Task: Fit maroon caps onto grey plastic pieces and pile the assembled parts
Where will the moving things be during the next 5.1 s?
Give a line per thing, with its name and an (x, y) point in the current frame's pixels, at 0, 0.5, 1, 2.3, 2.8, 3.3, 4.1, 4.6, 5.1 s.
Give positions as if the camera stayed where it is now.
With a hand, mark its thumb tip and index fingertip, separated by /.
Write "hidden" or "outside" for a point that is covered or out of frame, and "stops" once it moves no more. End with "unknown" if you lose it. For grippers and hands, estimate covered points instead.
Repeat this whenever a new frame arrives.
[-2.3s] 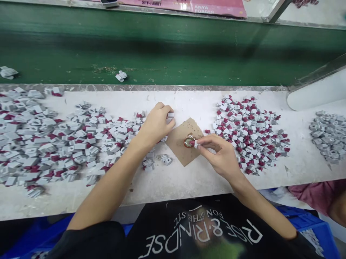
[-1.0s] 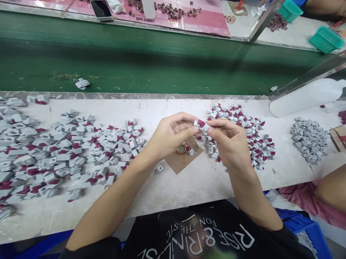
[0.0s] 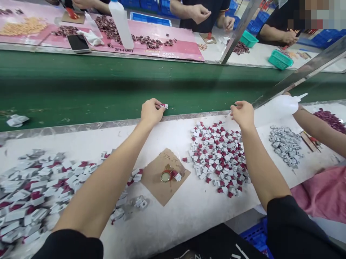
small grey plastic piece: (161, 106) (46, 116) stops
grey piece with maroon cap: (165, 106) (51, 114) stops
small grey plastic piece: hidden hidden hidden (158, 144) (157, 145) (171, 151) (178, 157) (178, 138) (156, 104)
grey piece with maroon cap: (224, 110) (219, 105) (180, 194) (167, 194) (166, 192) (188, 163) (183, 162) (183, 140) (160, 104)
grey piece with maroon cap: hidden hidden hidden (237, 124) (237, 124) (237, 124) (237, 124) (237, 124) (226, 97)
left hand: (163, 109)/(162, 107) (154, 140)/(154, 133) (170, 153)/(174, 149) (154, 147)/(160, 143) (155, 148)/(160, 144) (176, 152)/(175, 146) (185, 157)/(185, 154) (180, 139)/(181, 138) (159, 108)/(158, 107)

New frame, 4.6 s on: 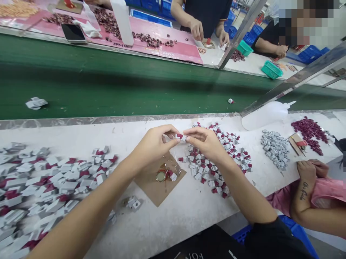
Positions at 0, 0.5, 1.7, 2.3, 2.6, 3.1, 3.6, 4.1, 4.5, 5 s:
small grey plastic piece: (177, 136) (154, 102) (126, 116) stops
grey piece with maroon cap: (182, 137) (158, 102) (130, 115) stops
small grey plastic piece: hidden hidden hidden (182, 137) (171, 141) (170, 143) (175, 150) (178, 152) (178, 155) (169, 128)
grey piece with maroon cap: (230, 101) (223, 100) (177, 186) (170, 185) (166, 186) (163, 191) (191, 155) (185, 157) (182, 160) (172, 129)
left hand: (178, 138)/(179, 137) (157, 107)/(156, 105) (178, 143)/(185, 143) (180, 140)/(184, 140) (167, 144)/(176, 141) (170, 146)/(171, 141) (179, 152)/(179, 147) (183, 153)/(184, 151) (183, 156)/(184, 154) (170, 133)/(170, 130)
right hand: (186, 136)/(184, 131) (221, 95)/(221, 97) (183, 179)/(183, 179) (175, 181)/(170, 183) (174, 182)/(167, 185) (178, 181)/(175, 182) (197, 150)/(196, 148) (192, 151)/(193, 148) (187, 155)/(188, 154) (201, 129)/(199, 128)

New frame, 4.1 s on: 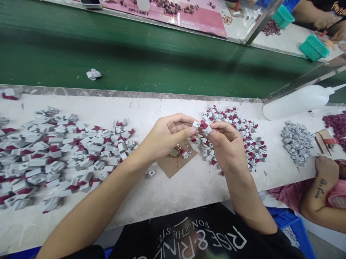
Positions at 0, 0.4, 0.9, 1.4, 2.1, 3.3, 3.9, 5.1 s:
small grey plastic piece: (196, 125) (198, 125) (187, 103) (183, 80) (39, 50) stops
grey piece with maroon cap: (205, 127) (203, 129) (189, 105) (186, 82) (48, 49) stops
small grey plastic piece: hidden hidden hidden hidden hidden (180, 117) (165, 122) (180, 130)
grey piece with maroon cap: hidden hidden hidden hidden (201, 138) (188, 154) (169, 162) (191, 135)
left hand: (198, 129)/(199, 127) (198, 133)/(198, 131) (184, 111)/(184, 108) (181, 89)/(182, 85) (151, 139)/(156, 135) (176, 119)/(182, 118) (169, 123)/(175, 122) (193, 129)/(192, 124)
right hand: (207, 129)/(208, 127) (202, 133)/(202, 131) (217, 111)/(214, 109) (210, 106)/(207, 105) (204, 140)/(205, 134) (189, 155)/(189, 153) (181, 158)/(182, 157) (203, 129)/(207, 125)

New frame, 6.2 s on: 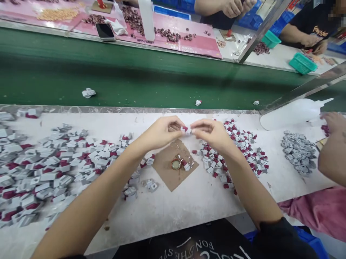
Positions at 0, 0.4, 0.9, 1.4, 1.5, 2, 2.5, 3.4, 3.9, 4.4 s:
small grey plastic piece: (182, 129) (165, 96) (158, 97) (148, 99) (148, 99) (148, 99) (148, 99) (148, 99) hidden hidden
grey piece with maroon cap: (187, 130) (169, 96) (161, 97) (151, 97) (151, 97) (151, 97) (151, 97) (151, 97) hidden hidden
grey piece with maroon cap: (198, 103) (191, 103) (227, 128) (221, 151) (221, 151) (220, 146) (218, 149) hidden hidden hidden
left hand: (184, 131)/(184, 129) (166, 104)/(165, 99) (174, 108)/(171, 99) (196, 148)/(201, 148) (198, 147)/(201, 147) (197, 140)/(203, 141) (188, 139)/(192, 138) (180, 161)/(180, 156) (243, 225)/(240, 218) outside/(252, 246)
right hand: (192, 127)/(191, 124) (191, 105)/(189, 101) (227, 124)/(224, 126) (221, 149)/(218, 148) (221, 149)/(218, 149) (219, 145)/(220, 144) (218, 151)/(214, 148) (215, 96)/(214, 92) unknown

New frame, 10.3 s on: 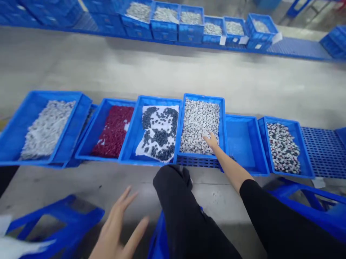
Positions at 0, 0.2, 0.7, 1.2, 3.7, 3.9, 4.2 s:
handful of grey plastic pieces: hidden hidden (195, 107) (196, 121) hidden hidden hidden
left hand: (147, 213)/(142, 185) (186, 136)/(182, 131) (195, 109)/(191, 106) (192, 120)/(195, 120) unknown
right hand: (200, 133)/(203, 130) (203, 120)/(206, 118) (193, 102)/(196, 103) (194, 119)/(194, 121) unknown

